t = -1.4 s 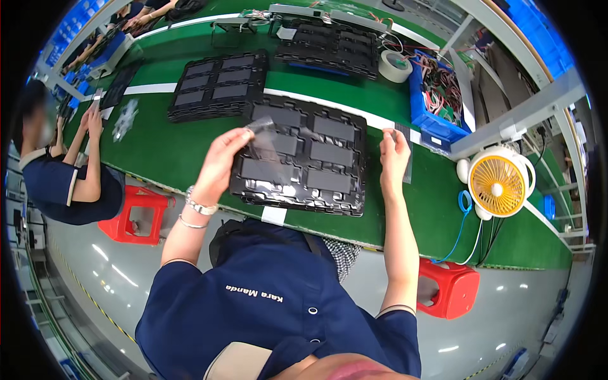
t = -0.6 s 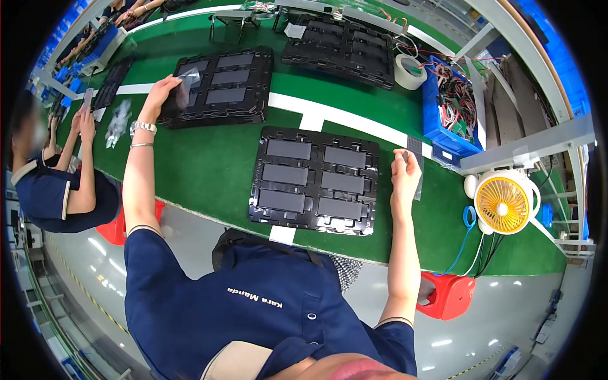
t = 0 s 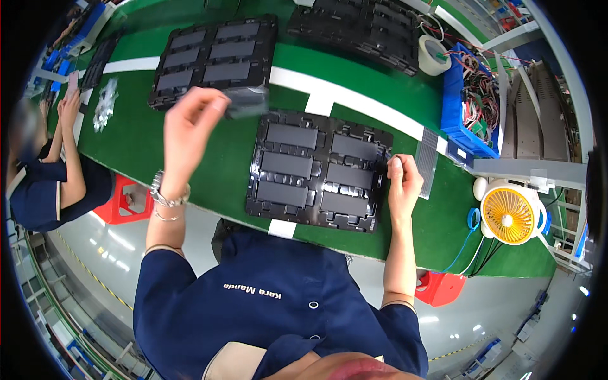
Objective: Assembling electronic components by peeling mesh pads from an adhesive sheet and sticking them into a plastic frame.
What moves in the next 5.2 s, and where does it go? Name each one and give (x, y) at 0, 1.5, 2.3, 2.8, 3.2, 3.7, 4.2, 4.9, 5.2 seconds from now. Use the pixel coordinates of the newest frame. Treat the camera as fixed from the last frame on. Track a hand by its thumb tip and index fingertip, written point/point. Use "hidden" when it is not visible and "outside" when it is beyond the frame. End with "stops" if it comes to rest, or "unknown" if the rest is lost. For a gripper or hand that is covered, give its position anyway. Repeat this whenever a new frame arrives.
clear adhesive sheet with black mesh pads: (243, 102) (327, 217) (327, 212) (325, 212) (324, 213) (326, 208) (298, 218) (270, 236) (292, 218)
dark gray rectangular panel: (282, 194) hidden hidden hidden hidden hidden hidden (292, 203) (291, 190)
left hand: (222, 102)/(224, 102) (329, 194)/(330, 192) (324, 198)/(325, 194) (322, 200)/(324, 194) (319, 202)/(322, 198) (316, 207)/(319, 202) (287, 193)/(287, 196) (268, 218)/(268, 213) (279, 200)/(279, 199)
right hand: (393, 160)/(390, 161) (338, 198)/(343, 203) (333, 202)/(338, 206) (332, 202)/(337, 205) (329, 204)/(334, 207) (325, 211)/(332, 212) (324, 214)/(333, 217) (311, 204)/(315, 206) (314, 195)/(317, 198)

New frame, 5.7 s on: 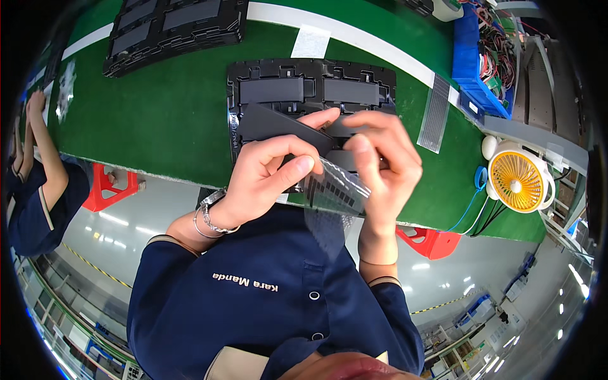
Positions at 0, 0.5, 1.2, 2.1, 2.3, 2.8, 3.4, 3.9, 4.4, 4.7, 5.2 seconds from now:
clear adhesive sheet with black mesh pads: (334, 204) (342, 215) (343, 221) (340, 218) (341, 217) (318, 196) (252, 130) (314, 156) (319, 170) (323, 172) (328, 165)
dark gray rectangular panel: (287, 131) (293, 139) (288, 144) (288, 145) (288, 145) (293, 139) (272, 161) hidden hidden hidden hidden
small white-handled tool: hidden hidden hidden hidden hidden (357, 165) (322, 170) (364, 172) (370, 170) stops
left hand: (312, 159)/(314, 173) (323, 178)/(321, 185) (320, 180)/(328, 186) (322, 178)/(328, 186) (322, 180)/(326, 188) (293, 163)/(297, 169) (211, 118)/(225, 116) (298, 137)/(308, 134) (319, 154)/(315, 143) (321, 155)/(316, 149) (329, 157)/(340, 144)
right hand: (353, 140)/(354, 143) (342, 145)/(339, 144) (339, 144)/(336, 142) (339, 144)/(337, 141) (338, 143)/(338, 143) (327, 154)/(335, 142) (306, 162)/(312, 148) (329, 155)/(338, 134) (334, 152)/(341, 149) (336, 156)/(345, 151) (335, 158)/(344, 154)

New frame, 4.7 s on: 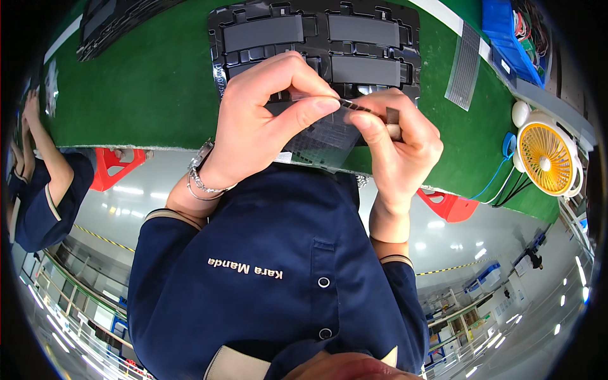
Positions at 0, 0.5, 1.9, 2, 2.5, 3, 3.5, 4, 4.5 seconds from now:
clear adhesive sheet with black mesh pads: (331, 128) (336, 120) (316, 115) (315, 114) hidden hidden hidden hidden hidden
dark gray rectangular panel: (252, 71) (252, 71) (252, 71) (252, 71) (252, 71) (252, 71) (252, 71) (252, 71) (270, 86)
left hand: (327, 107)/(320, 99) (337, 110)/(351, 93) (340, 112)/(351, 103) (336, 110)/(347, 104) (249, 101)/(245, 99) (263, 104)/(261, 103) (270, 103)/(268, 98) (276, 103)/(271, 99) (267, 110)/(266, 103)
right hand: (346, 109)/(357, 102) (345, 110)/(356, 106) (356, 112)/(366, 116) (356, 112)/(367, 120) (316, 91)/(324, 94) (315, 84)/(321, 89) (330, 81)/(337, 89) (332, 85)/(339, 93) (293, 94)/(303, 95)

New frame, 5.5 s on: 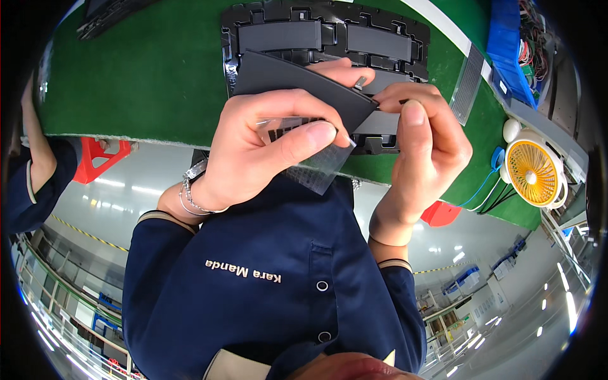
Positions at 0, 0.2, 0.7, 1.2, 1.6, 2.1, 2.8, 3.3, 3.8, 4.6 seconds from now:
clear adhesive sheet with black mesh pads: (309, 154) (312, 155) (324, 157) (323, 158) (323, 158) (325, 160) (225, 113) (284, 119) (295, 124) (298, 127)
left hand: (332, 135)/(333, 142) (335, 139)/(336, 141) (342, 147)/(346, 151) (343, 149)/(345, 152) (343, 149)/(345, 152) (341, 151)/(344, 155) (223, 81)/(236, 78) (287, 95)/(286, 88) (312, 105)/(315, 96) (313, 110)/(316, 101)
right hand: (399, 103)/(391, 105) (401, 96)/(394, 99) (377, 98)/(374, 105) (379, 100)/(376, 107) (377, 100)/(375, 107) (376, 103)/(376, 109) (350, 88)/(354, 75) (341, 100)/(347, 101) (333, 109)/(342, 109) (332, 108)/(338, 112)

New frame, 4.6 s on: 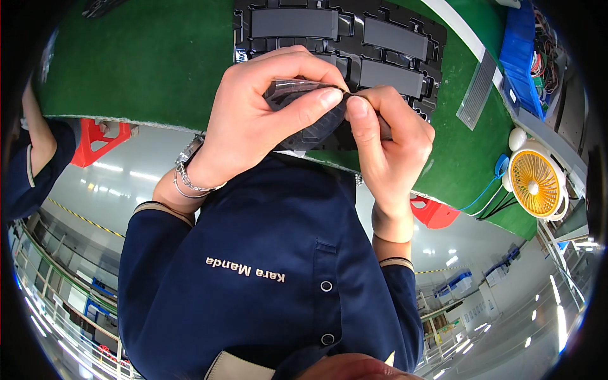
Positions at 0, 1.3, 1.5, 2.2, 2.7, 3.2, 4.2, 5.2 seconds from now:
clear adhesive sheet with black mesh pads: (309, 116) (307, 72) (308, 80) (309, 108) (309, 131) (346, 156) (351, 163) (352, 163)
dark gray rectangular panel: (295, 24) (295, 24) (295, 24) (327, 25) (376, 61) (364, 74) (356, 79) (354, 78)
left hand: (327, 99)/(330, 90) (304, 59)/(305, 51) (274, 48)/(273, 45) (270, 55)/(269, 48) (313, 106)/(309, 102) (362, 133)/(367, 135) (372, 146)/(370, 150) (370, 150)/(373, 151)
right hand: (347, 99)/(352, 104) (362, 98)/(376, 110) (361, 92)/(368, 99) (364, 73)/(369, 79) (390, 104)/(387, 110) (378, 119)/(377, 123) (406, 92)/(400, 98) (408, 94)/(405, 99)

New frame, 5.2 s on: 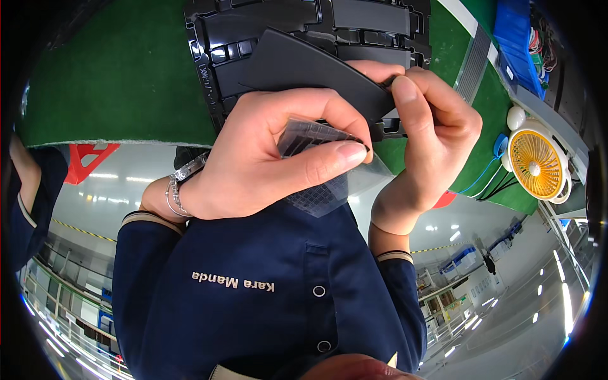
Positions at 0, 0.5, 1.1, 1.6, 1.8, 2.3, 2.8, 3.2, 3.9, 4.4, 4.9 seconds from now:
clear adhesive sheet with black mesh pads: (328, 169) (330, 169) (329, 166) (329, 162) (328, 161) (328, 161) (311, 146) (197, 105) (291, 104) (315, 115) hidden
dark gray rectangular panel: (318, 71) (322, 71) (321, 65) (318, 63) (317, 63) (314, 65) (290, 56) (288, 26) (256, 21) stops
left hand: (347, 154)/(352, 152) (351, 154)/(353, 153) (354, 142)/(356, 146) unknown
right hand: (392, 81)/(388, 86) (397, 83)/(392, 88) (395, 82)/(392, 86) (391, 80)/(388, 87) (390, 77)/(387, 84) (389, 77)/(386, 82) (374, 80)/(392, 68) (336, 24)/(338, 11) (339, 85)/(347, 86) (363, 98)/(369, 106) (420, 106)/(401, 122)

